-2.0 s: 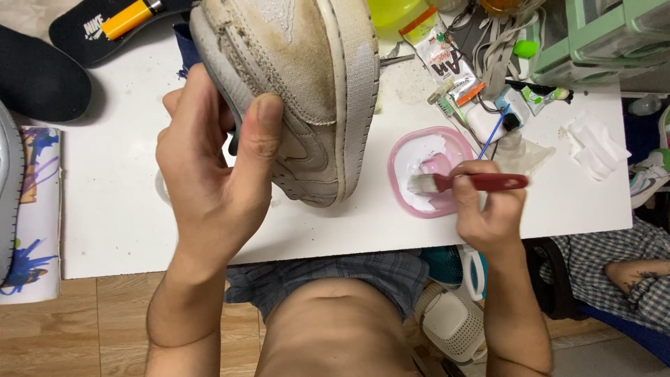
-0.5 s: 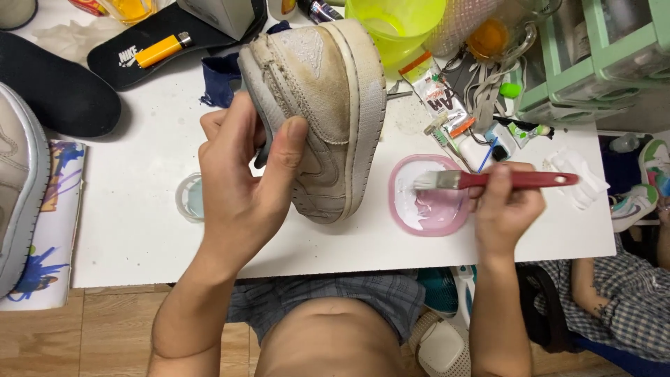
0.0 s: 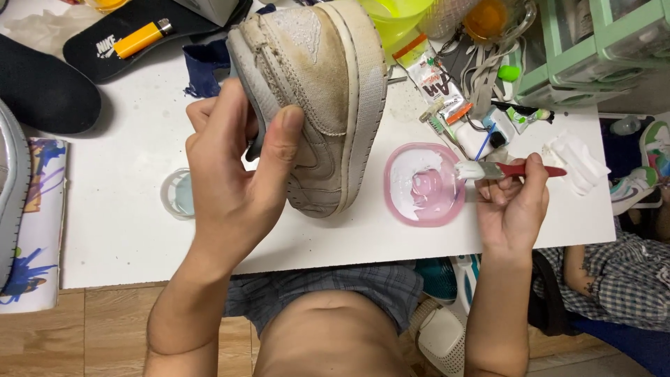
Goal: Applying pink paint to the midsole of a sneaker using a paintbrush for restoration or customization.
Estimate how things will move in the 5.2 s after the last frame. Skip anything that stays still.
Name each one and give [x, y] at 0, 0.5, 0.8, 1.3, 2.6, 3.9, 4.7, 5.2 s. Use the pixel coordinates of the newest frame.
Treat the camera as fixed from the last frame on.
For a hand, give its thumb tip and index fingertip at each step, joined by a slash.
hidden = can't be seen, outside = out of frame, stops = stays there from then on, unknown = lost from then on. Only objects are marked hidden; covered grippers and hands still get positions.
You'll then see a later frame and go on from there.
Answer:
worn beige sneaker: [314, 108] [318, 111] [322, 112] [327, 110] [301, 100] [281, 96] [272, 96] [264, 93]
red-handled paintbrush: [510, 170] [507, 170] [474, 212] [477, 213] [495, 119] [454, 127] [411, 185] [398, 223]
left hand: [293, 114]/[259, 148] [298, 115]/[263, 149] [303, 118]/[270, 151] [310, 118]/[277, 147] [278, 61]/[242, 101] [243, 47]/[225, 86] [227, 45]/[229, 71] [218, 45]/[230, 58]
right hand: [532, 156]/[517, 176] [529, 158]/[519, 171] [504, 247]/[512, 219] [480, 218]/[476, 196] [513, 108]/[510, 115] [415, 118]/[425, 117] [383, 170]/[387, 173] [374, 205]/[379, 211]

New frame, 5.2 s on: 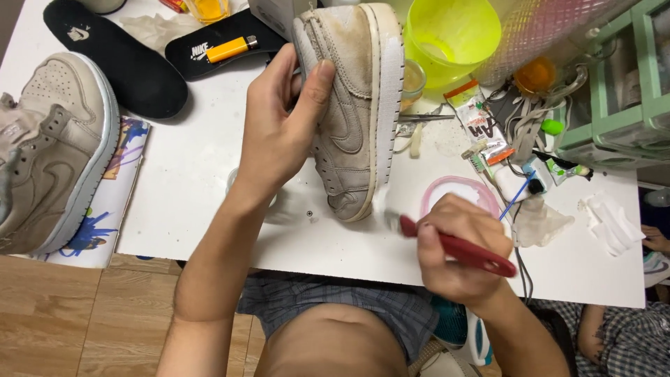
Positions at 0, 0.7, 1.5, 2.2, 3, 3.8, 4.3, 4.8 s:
worn beige sneaker: [352, 109] [350, 109] [360, 118] [365, 121] [362, 119] [362, 109] [364, 114] [363, 115]
red-handled paintbrush: [445, 242] [479, 215] [541, 84] [496, 208] [469, 221] [516, 216] [483, 212] [504, 213]
left hand: [328, 66]/[329, 77] [325, 65]/[320, 85] [339, 85]/[321, 110] [346, 90]/[314, 120] [343, 90]/[312, 120] [338, 84]/[320, 107] stops
right hand: [426, 222]/[428, 228] [457, 203]/[450, 201] [517, 56]/[519, 58] [476, 169]/[490, 190] [451, 198]/[451, 205] [504, 203]/[500, 212] [478, 201]/[471, 206] [494, 201]/[487, 205]

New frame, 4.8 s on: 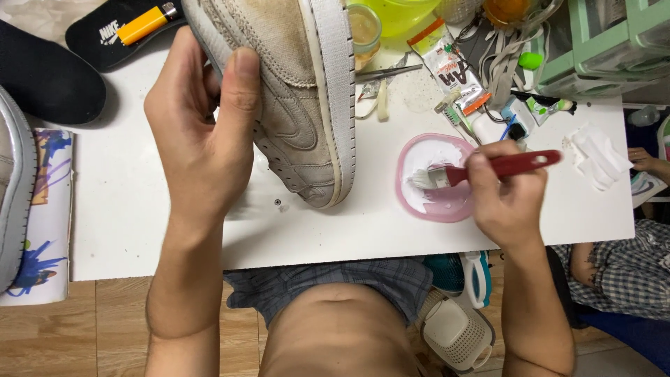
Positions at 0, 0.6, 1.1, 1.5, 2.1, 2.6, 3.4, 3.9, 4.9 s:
worn beige sneaker: [293, 89] [301, 87] [304, 90] [302, 84] [301, 82] [294, 83] [274, 83] stops
red-handled paintbrush: [484, 169] [512, 176] [499, 168] [484, 194] [474, 205] [481, 175] [424, 237] [412, 245] [423, 241]
left hand: [244, 53]/[233, 86] [252, 54]/[236, 90] [268, 55]/[236, 96] [272, 63]/[241, 105] [274, 65]/[240, 106] [264, 60]/[235, 103] [232, 43]/[212, 85] [217, 40]/[226, 59] [213, 34]/[205, 76]
right hand: [472, 157]/[465, 162] [526, 160]/[509, 170] [527, 150]/[500, 159] [522, 235]/[515, 195] [467, 197]/[459, 189] [473, 154]/[473, 151] [420, 228]/[414, 235] [412, 229]/[405, 235] [417, 237]/[413, 243]

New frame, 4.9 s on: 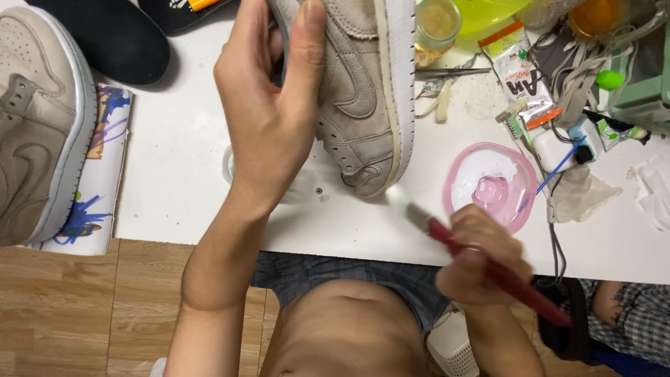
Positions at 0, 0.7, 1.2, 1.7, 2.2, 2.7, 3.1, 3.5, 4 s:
red-handled paintbrush: [473, 258] [444, 247] [467, 241] [485, 235] [460, 237] [473, 238] [480, 239] [453, 241] [484, 246]
left hand: [312, 11]/[290, 55] [303, 10]/[276, 62] [299, 5]/[273, 59] [295, 3]/[274, 55] [292, 3]/[268, 57] stops
right hand: [470, 253]/[457, 257] [449, 241]/[436, 249] [473, 243]/[449, 248] [488, 244]/[460, 236] [458, 243]/[438, 244] [471, 247]/[450, 238] [478, 255]/[462, 232] [451, 251]/[443, 235] [478, 256]/[462, 237]

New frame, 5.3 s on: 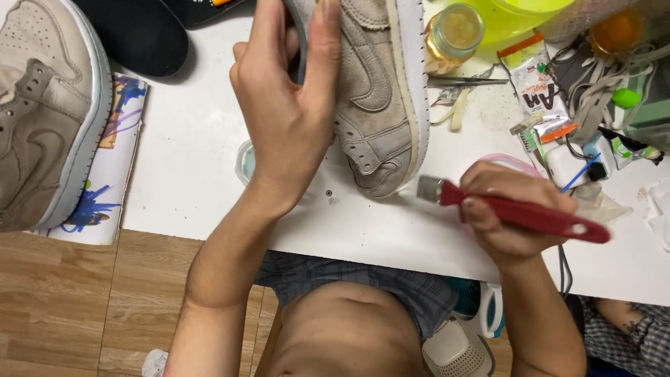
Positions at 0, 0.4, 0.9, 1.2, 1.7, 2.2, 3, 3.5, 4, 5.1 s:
worn beige sneaker: [372, 73] [370, 73] [369, 71] [370, 73] [371, 75] [375, 76] [377, 76] [377, 75] [380, 75] [399, 73]
red-handled paintbrush: [502, 209] [508, 216] [531, 220] [528, 211] [521, 244] [521, 214] [521, 215] [535, 209] [534, 213] [554, 213]
left hand: [326, 9]/[303, 53] [325, 10]/[305, 52] [326, 11]/[305, 54] [327, 11]/[302, 58] [332, 17]/[297, 67] [335, 18]/[301, 69] [342, 23]/[304, 74] [344, 26]/[305, 79] [353, 31]/[315, 83] [376, 51]/[335, 99]
right hand: [474, 201]/[483, 228] [488, 197]/[481, 230] [529, 196]/[511, 226] [529, 186]/[513, 206] [527, 228]/[520, 226] [512, 181]/[501, 206] [509, 180]/[504, 211] [531, 181]/[518, 197] [518, 173]/[541, 201] [543, 175]/[525, 201]

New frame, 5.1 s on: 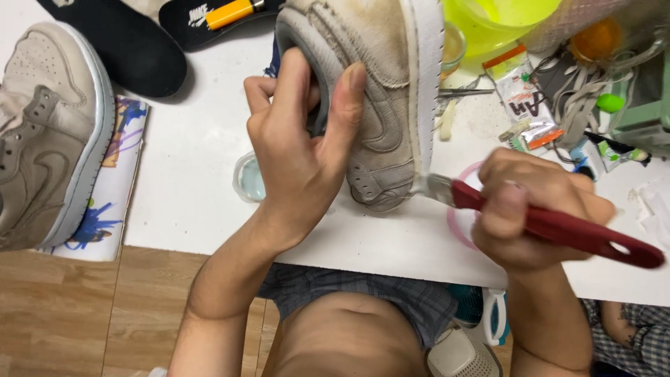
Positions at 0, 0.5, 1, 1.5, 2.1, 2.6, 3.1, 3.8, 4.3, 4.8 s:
worn beige sneaker: [377, 94] [385, 95] [387, 96] [391, 96] [401, 98] [402, 99] [408, 102] [412, 108] [415, 107] [419, 110]
red-handled paintbrush: [532, 218] [545, 216] [548, 208] [559, 216] [572, 201] [569, 208] [575, 210] [595, 219] [598, 228] [592, 241]
left hand: [354, 76]/[321, 119] [367, 90]/[333, 129] [370, 93]/[335, 131] [376, 97]/[337, 135] [387, 110]/[344, 145] [391, 111]/[344, 145] [395, 118]/[345, 147] [395, 123]/[348, 149] [399, 125]/[351, 151] [403, 127]/[355, 156]
right hand: [518, 182]/[506, 207] [525, 177]/[517, 205] [523, 165]/[527, 197] [535, 171]/[523, 206] [567, 154]/[549, 184] [547, 161]/[542, 179] [564, 160]/[564, 190] outside/[606, 214] outside/[602, 218] outside/[578, 253]

